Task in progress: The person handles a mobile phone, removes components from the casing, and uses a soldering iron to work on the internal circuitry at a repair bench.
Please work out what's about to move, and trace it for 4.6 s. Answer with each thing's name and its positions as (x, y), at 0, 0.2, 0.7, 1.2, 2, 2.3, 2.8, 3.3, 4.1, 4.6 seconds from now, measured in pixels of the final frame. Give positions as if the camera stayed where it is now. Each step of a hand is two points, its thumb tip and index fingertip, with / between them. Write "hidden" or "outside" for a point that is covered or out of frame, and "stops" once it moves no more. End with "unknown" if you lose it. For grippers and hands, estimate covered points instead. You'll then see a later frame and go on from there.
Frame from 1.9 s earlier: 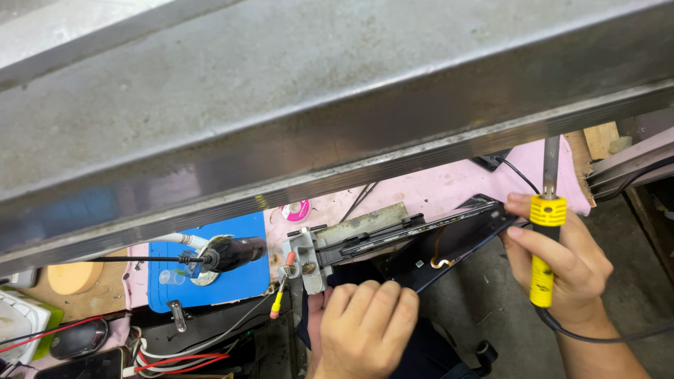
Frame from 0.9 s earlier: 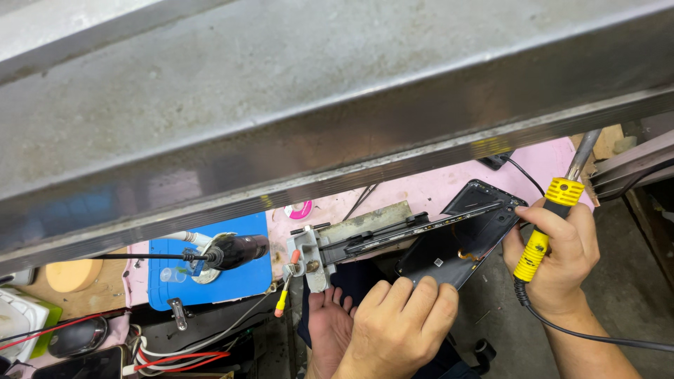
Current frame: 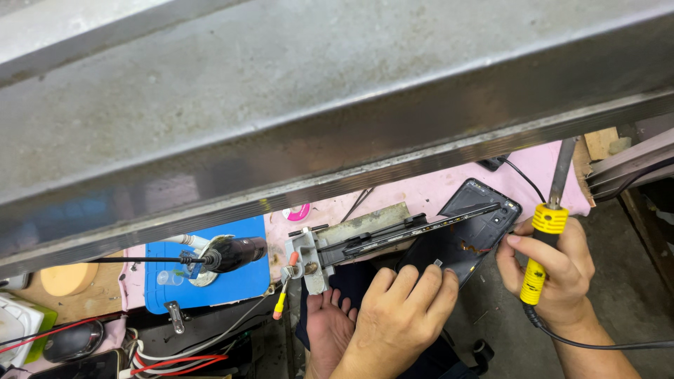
yellow and black soldering iron: (549, 221) (543, 234) (539, 238) (550, 231) hidden hidden (588, 243) (621, 264) (630, 266) (594, 283)
black phone back casing: (459, 237) (457, 236) (453, 235) (426, 286) outside outside hidden hidden hidden hidden
black tweezers: (358, 203) (358, 203) (358, 203) (358, 203) (358, 203) (358, 203) (358, 203) (375, 181) hidden hidden
orange flex cable: (474, 247) (474, 247) (461, 243) (458, 244) (441, 253) (434, 257) stops
left hand: (444, 292)/(447, 270) (447, 296)/(453, 278) (446, 299)/(454, 280) (397, 340)/(403, 339) (295, 313)/(323, 293) (301, 305)/(326, 288) (302, 293)/(323, 275) (358, 189)/(354, 189) (392, 244)/(390, 201) (394, 269)/(388, 244)
right hand: (505, 236)/(517, 231) (495, 253)/(517, 248) (474, 258)/(508, 253) (482, 249)/(520, 249) (347, 268)/(356, 264) (479, 246)/(479, 235) (586, 297)/(579, 237) outside/(626, 248) outside/(633, 261) (641, 305)/(607, 270)

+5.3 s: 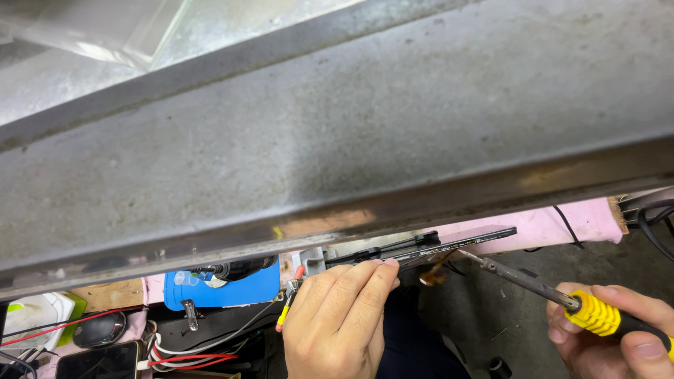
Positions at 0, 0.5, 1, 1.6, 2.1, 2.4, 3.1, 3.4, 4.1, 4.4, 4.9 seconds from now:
yellow and black soldering iron: (594, 314) (582, 315) (581, 316) (578, 318) (579, 319) (578, 319) (592, 337) (536, 348) (334, 306) (325, 302) (325, 303)
black tweezers: hidden hidden hidden hidden hidden hidden (388, 323) (326, 351) (271, 280) (275, 281) (282, 281)
tiny phone component: hidden hidden hidden hidden hidden hidden (405, 325) outside (236, 299) hidden hidden
left hand: (391, 281)/(385, 260) (389, 283)/(385, 260) (389, 285)/(388, 261) (391, 282)/(388, 262) (391, 281)/(388, 263) (392, 281)/(390, 263) (361, 350)/(346, 333) outside (212, 318)/(206, 307) (214, 316)/(210, 304) (209, 316)/(205, 308)
right hand: (646, 341)/(616, 297) (632, 337)/(603, 295) (629, 341)/(600, 299) (627, 342)/(596, 299) (627, 345)/(596, 301) (627, 345)/(596, 301) (630, 350)/(586, 315) (537, 326)/(525, 360) (341, 320)/(336, 291) (333, 315)/(327, 290) (333, 315)/(327, 290)

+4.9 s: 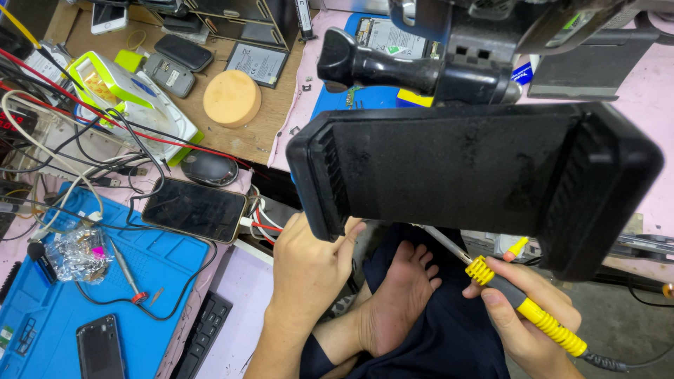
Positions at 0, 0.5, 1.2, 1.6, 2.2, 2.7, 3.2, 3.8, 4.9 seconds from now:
yellow and black soldering iron: (481, 272) (480, 271) (485, 276) (483, 273) (486, 276) (497, 289) (500, 290) (514, 306) (448, 221)
left hand: (361, 228)/(362, 217) (373, 224)/(373, 214) (375, 223)/(373, 218) (373, 223)/(374, 217) (377, 225)/(375, 219) (372, 224)/(372, 218) (370, 225)/(371, 222) (374, 233)/(371, 224) (358, 162)/(358, 146)
right hand: (488, 289)/(490, 259) (485, 288)/(490, 259) (489, 294)/(493, 262) (487, 291)/(491, 262) (490, 292)/(494, 262) (504, 307)/(508, 277) (506, 310)/(512, 279) (523, 326)/(529, 292) (454, 249)/(458, 213)

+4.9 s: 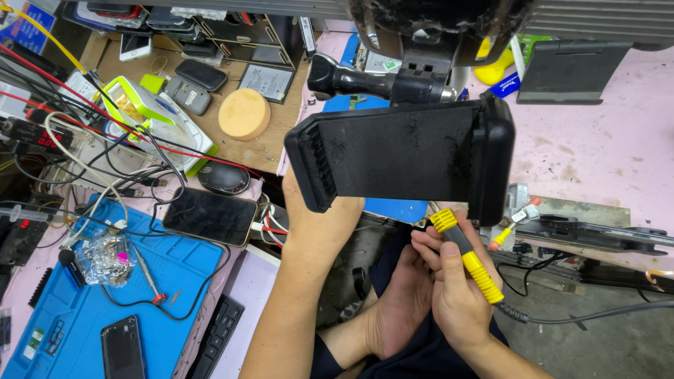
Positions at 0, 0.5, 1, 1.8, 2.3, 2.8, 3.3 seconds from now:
yellow and black soldering iron: (444, 221) (439, 219) (437, 218) (439, 218) (465, 262) (601, 348) (635, 353)
left hand: (356, 163)/(356, 149) (368, 159)/(369, 150) (366, 168)/(367, 160) (365, 160)/(369, 155) (355, 205)/(354, 196) (389, 238)/(381, 228) (386, 242)/(381, 234)
right hand: (450, 246)/(455, 213) (447, 243)/(450, 210) (446, 241)/(449, 209) (448, 242)/(449, 209) (497, 284)/(473, 250) outside/(625, 337) outside/(659, 357)

